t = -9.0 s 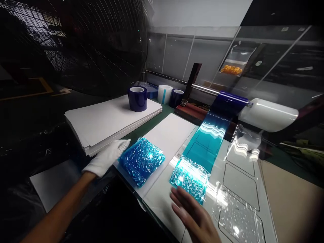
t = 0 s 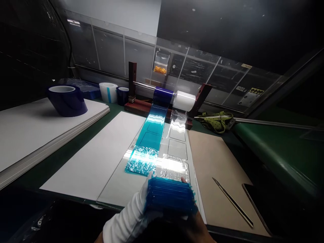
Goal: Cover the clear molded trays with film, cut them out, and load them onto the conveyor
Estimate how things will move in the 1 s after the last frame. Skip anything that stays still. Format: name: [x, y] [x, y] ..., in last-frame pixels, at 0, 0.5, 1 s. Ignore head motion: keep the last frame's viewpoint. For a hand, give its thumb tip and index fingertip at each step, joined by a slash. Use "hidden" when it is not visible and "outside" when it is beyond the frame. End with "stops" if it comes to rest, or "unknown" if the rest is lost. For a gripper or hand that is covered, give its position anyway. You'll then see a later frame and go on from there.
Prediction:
right hand: [172, 210]/[179, 180] [172, 215]/[171, 192] [184, 212]/[180, 175]

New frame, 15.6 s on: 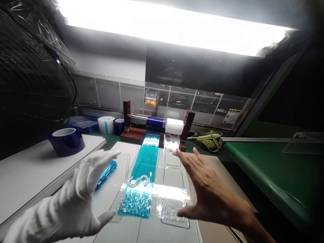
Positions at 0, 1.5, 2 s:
clear molded tray pair with S-shaped runner: [142, 184] [182, 224] [174, 190]
left hand: [115, 202]/[117, 155] [143, 241]/[165, 190] unknown
right hand: [178, 210]/[175, 152] outside/[208, 188] [199, 181]/[204, 163]

